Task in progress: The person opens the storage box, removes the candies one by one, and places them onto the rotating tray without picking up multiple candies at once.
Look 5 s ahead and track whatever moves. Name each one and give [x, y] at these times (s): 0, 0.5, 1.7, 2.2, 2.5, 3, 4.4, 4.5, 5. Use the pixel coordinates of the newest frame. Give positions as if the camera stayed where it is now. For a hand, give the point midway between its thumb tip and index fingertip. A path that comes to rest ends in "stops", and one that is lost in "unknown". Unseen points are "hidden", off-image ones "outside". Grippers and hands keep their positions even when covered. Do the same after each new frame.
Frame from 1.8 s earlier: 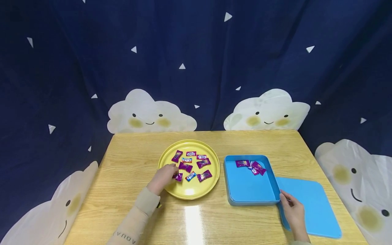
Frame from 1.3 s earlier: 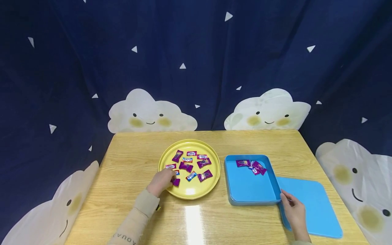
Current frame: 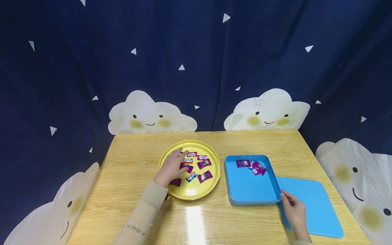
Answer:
purple wrapped candy: [243, 163] [243, 163] hidden hidden hidden hidden [245, 165] [242, 166] [219, 165]
left hand: [190, 160] [223, 152] [253, 166] [250, 168] [250, 169] [249, 169] [246, 165] [244, 165] [221, 165]

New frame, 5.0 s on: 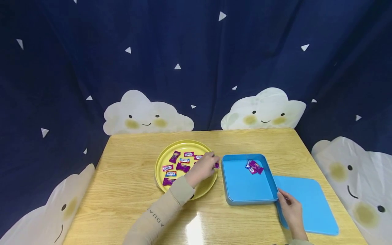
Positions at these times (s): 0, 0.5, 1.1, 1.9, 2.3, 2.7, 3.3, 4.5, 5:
purple wrapped candy: [216, 165] [196, 173] [185, 186] [182, 187] [182, 187] hidden hidden [177, 189] [177, 189]
left hand: [218, 165] [197, 174] [186, 187] [183, 189] [183, 189] [187, 176] [217, 151] [260, 167] [262, 174]

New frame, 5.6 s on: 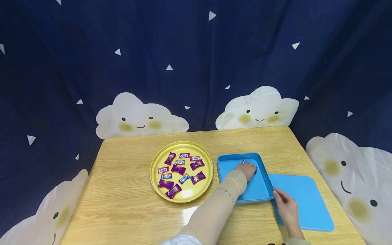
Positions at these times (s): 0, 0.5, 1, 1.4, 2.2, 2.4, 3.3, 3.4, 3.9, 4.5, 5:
purple wrapped candy: [255, 171] [253, 176] hidden hidden [242, 166] [230, 169] [187, 187] [186, 188] [183, 191] [184, 191] [180, 193]
left hand: [255, 172] [254, 175] [250, 178] [251, 174] [245, 167] [233, 169] [188, 190] [187, 191] [183, 194] [183, 194] [195, 171]

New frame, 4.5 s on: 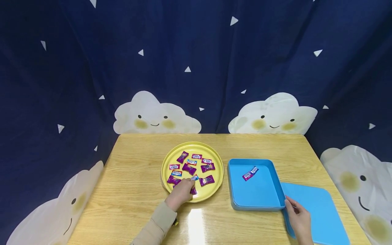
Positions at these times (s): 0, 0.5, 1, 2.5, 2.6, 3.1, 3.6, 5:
left hand: [193, 194] [205, 172] [235, 156] [256, 176] [257, 176] [256, 177] [256, 177] [245, 175]

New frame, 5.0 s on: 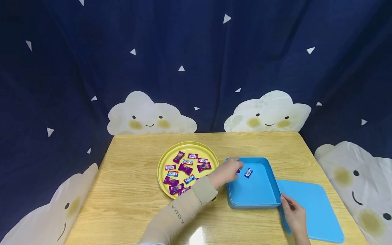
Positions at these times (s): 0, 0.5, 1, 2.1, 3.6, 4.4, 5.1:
small pink and white candy: [238, 171] [211, 177] [202, 189] [201, 191] hidden [197, 193] [197, 193]
left hand: [241, 173] [216, 179] [205, 192] [203, 193] [252, 161] [255, 171] [252, 177]

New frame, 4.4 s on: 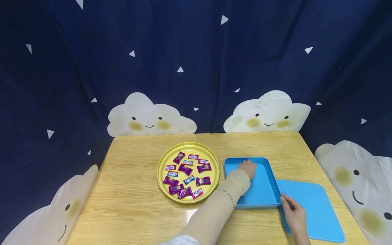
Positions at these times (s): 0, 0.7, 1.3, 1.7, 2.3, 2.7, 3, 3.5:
small dark blue and white candy: hidden hidden hidden hidden hidden hidden [242, 164] [206, 161]
left hand: [254, 171] [252, 177] [252, 176] [252, 176] [251, 175] [252, 173] [245, 165] [210, 162]

